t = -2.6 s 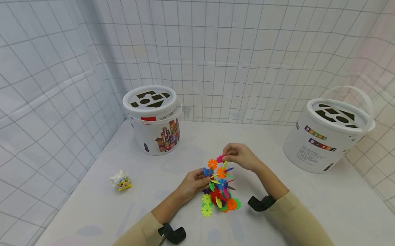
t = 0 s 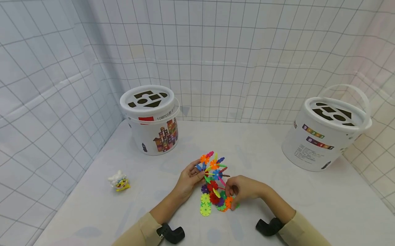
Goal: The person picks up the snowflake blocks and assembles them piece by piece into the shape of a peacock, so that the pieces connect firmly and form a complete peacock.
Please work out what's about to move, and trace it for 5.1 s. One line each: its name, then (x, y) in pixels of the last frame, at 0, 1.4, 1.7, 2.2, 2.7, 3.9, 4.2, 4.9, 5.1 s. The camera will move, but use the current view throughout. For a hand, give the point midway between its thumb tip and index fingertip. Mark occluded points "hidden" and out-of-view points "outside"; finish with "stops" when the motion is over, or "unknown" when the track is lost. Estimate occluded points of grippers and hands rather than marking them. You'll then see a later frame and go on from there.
multicolored snowflake block assembly: (213, 175) (216, 182) (217, 184) (216, 186) (216, 187) (215, 177) (215, 177) (217, 182) (217, 185)
magenta snowflake block: (210, 154) (221, 165) (223, 166) (224, 168) (223, 168) (219, 159) (219, 159) (225, 167) (226, 170)
orange snowflake block: (229, 202) (225, 158) (221, 160) (219, 162) (219, 163) (215, 156) (215, 155) (222, 162) (224, 165)
light green snowflake block: (235, 203) (235, 203) (235, 203) (235, 203) (235, 203) (235, 203) (233, 202) (234, 175) (231, 167)
left hand: (197, 166) (203, 170) (204, 171) (204, 173) (205, 174) (201, 170) (200, 170) (204, 172) (204, 173)
right hand: (223, 201) (220, 156) (215, 159) (213, 161) (214, 162) (225, 195) (227, 201) (229, 174) (226, 166)

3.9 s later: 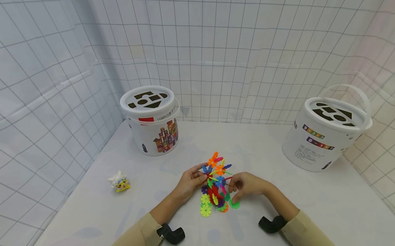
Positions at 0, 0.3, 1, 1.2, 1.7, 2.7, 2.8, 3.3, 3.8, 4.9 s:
multicolored snowflake block assembly: (215, 178) (215, 178) (217, 182) (217, 185) (213, 190) (206, 201) (205, 201) (203, 203) (203, 202) (196, 180)
magenta snowflake block: (219, 159) (219, 159) (225, 167) (226, 171) (227, 178) hidden hidden hidden hidden hidden
orange snowflake block: (215, 156) (215, 156) (222, 163) (224, 165) (227, 173) hidden hidden hidden hidden hidden
light green snowflake block: (235, 204) (233, 203) (233, 176) (231, 167) (224, 166) (219, 178) (218, 179) (216, 181) (216, 183) hidden
left hand: (201, 170) (201, 170) (204, 172) (204, 173) (204, 174) (210, 185) (209, 187) (207, 190) (195, 189) (186, 169)
right hand: (225, 196) (227, 202) (229, 175) (226, 166) (218, 165) (213, 176) (212, 178) (209, 181) (210, 182) (208, 187)

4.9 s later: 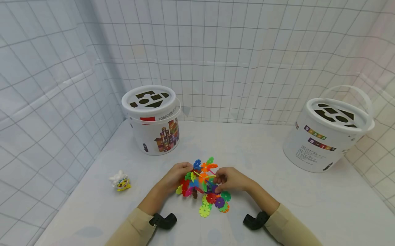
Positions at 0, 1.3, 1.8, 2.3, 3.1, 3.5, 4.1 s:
multicolored snowflake block assembly: (197, 180) (204, 191) (205, 192) (204, 191) (209, 182) (207, 183) (208, 189)
purple snowflake block: (212, 187) (217, 170) (215, 172) (213, 171) (207, 162) (209, 163) (213, 169)
dark green snowflake block: (226, 196) (226, 196) (226, 196) (226, 196) (227, 195) (230, 188) (227, 167)
left hand: (187, 169) (197, 178) (198, 179) (197, 177) (195, 175) (195, 174) (201, 170)
right hand: (208, 187) (214, 169) (210, 172) (211, 170) (222, 194) (225, 186) (221, 167)

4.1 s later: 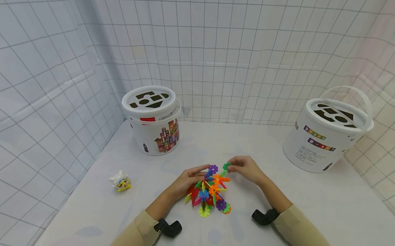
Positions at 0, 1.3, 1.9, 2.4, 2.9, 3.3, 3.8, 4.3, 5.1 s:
multicolored snowflake block assembly: (207, 189) (206, 193) (208, 183) (208, 181) (208, 181) (209, 182) (208, 183) stops
purple snowflake block: (213, 169) (215, 175) (208, 164) (206, 163) (206, 163) (207, 164) (209, 165) stops
dark green snowflake block: (226, 167) (219, 169) (211, 158) (209, 156) (209, 156) (210, 157) (213, 159) stops
purple snowflake block: (222, 204) (222, 204) (222, 204) (219, 202) (221, 195) (228, 170) (222, 159) (217, 163) (216, 164)
right hand: (221, 167) (213, 169) (218, 194) (215, 200) (216, 193) (222, 171) (217, 159) (212, 163) (212, 164)

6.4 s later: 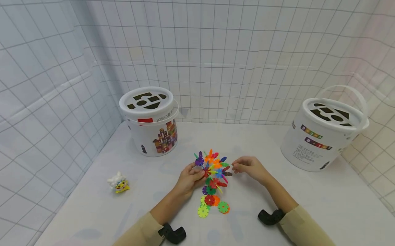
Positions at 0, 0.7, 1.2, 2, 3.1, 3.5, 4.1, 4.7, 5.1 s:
multicolored snowflake block assembly: (212, 168) (206, 160) stops
green snowflake block: (209, 182) (209, 182) (209, 182) (210, 180) (210, 186) (211, 184) (207, 174) stops
dark green snowflake block: (211, 191) (211, 191) (211, 191) (211, 187) (217, 182) (217, 180) (209, 167) stops
red snowflake block: (209, 200) (209, 200) (209, 200) (209, 200) (209, 200) (209, 200) (208, 200) (205, 202) (193, 205)
left hand: (194, 167) (196, 164) (198, 175) (203, 178) (204, 181) (205, 179) (199, 172) stops
right hand: (226, 166) (226, 172) (217, 185) (208, 188) (210, 184) (210, 182) (203, 199) (198, 200) (195, 201)

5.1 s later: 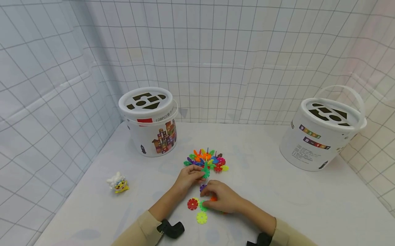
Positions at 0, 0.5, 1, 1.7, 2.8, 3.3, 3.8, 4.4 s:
red snowflake block: (193, 204) (192, 202) (204, 187) (216, 176) (215, 170) (203, 166) stops
purple snowflake block: (202, 188) (202, 188) (202, 188) (202, 188) (202, 188) (205, 190) (213, 177) (216, 176)
right hand: (195, 200) (183, 205) (194, 189) (206, 178) (203, 186) (200, 189) (208, 179) (209, 177)

